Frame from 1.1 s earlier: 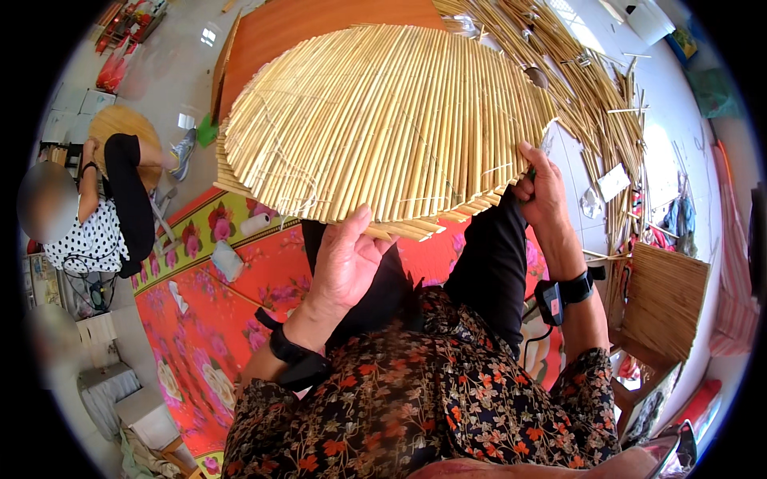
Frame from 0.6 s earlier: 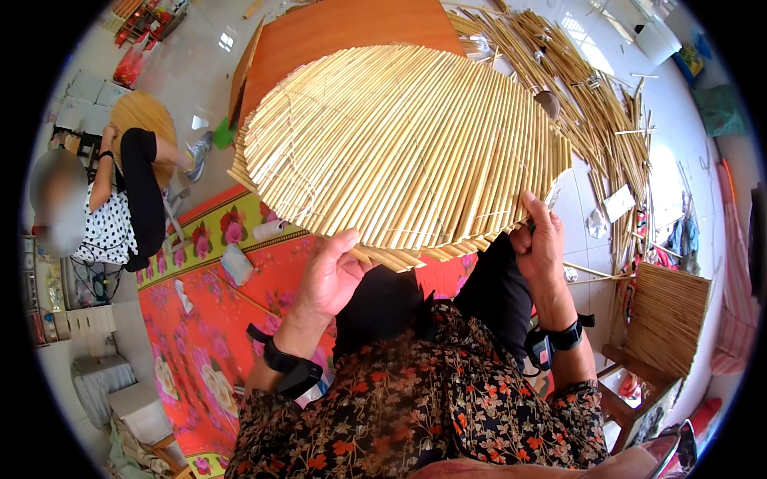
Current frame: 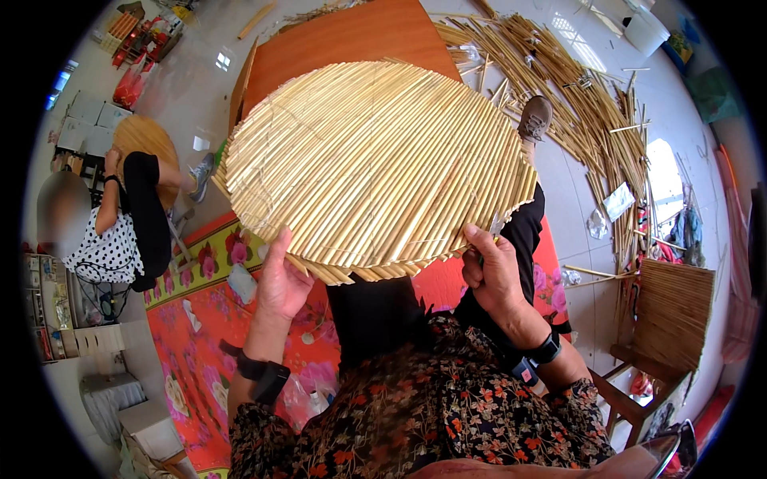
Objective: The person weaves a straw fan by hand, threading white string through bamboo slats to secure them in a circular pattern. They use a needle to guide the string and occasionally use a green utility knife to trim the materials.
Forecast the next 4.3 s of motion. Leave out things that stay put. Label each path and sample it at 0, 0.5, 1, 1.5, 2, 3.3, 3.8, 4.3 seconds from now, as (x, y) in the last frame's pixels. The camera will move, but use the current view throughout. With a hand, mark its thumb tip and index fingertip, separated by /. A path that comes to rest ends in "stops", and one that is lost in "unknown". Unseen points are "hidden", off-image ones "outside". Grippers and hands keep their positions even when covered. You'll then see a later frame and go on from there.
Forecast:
round woven straw mat: (376, 165) (365, 152) (357, 136) (348, 142) stops
small metal thread snips: (493, 231) (456, 223) (431, 203) (430, 218) (420, 250) (279, 197) (267, 201) (266, 200)
white string: (266, 180) (266, 180) (266, 180) (240, 146) (222, 174) (191, 195) (186, 205) (184, 214)
left hand: (285, 230)/(303, 216) (262, 213)/(274, 199) (297, 209)/(306, 200) (274, 201)/(267, 202) (239, 204)/(242, 205) (161, 219)/(161, 215) (157, 228)/(157, 220) (152, 237)/(151, 229)
right hand: (471, 226)/(470, 239) (438, 230)/(433, 247) (414, 210)/(417, 221) (414, 226)/(412, 236) (407, 261)/(414, 268) (289, 201)/(287, 190) (278, 203)/(278, 199) (273, 202)/(273, 195)

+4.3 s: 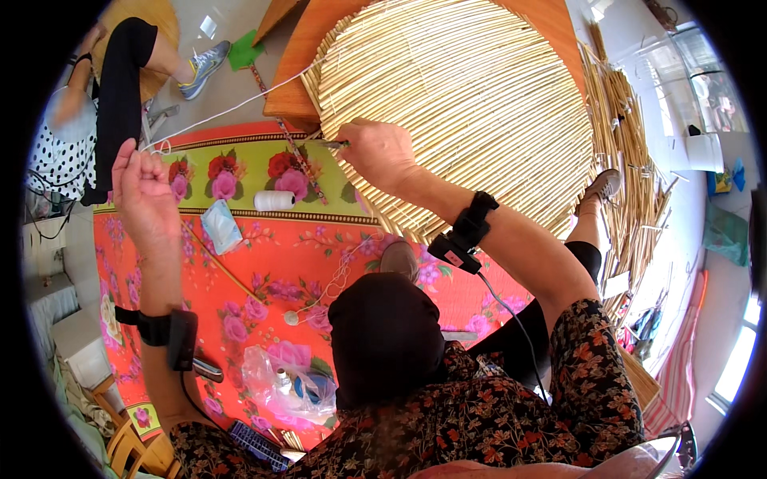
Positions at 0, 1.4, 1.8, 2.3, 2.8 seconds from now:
small metal thread snips: (336, 145) (559, 329) (535, 251) (483, 201) (485, 167)
white string: (198, 125) (443, 359) (400, 391) stops
left hand: (137, 157)/(137, 140) (363, 299)/(366, 290) (312, 147)/(310, 143) (368, 167)/(375, 161) (368, 166)/(365, 154)
right hand: (345, 153)/(348, 141) (550, 346)/(556, 333) (527, 266)/(531, 252) (492, 210)/(492, 195) (493, 181)/(496, 156)

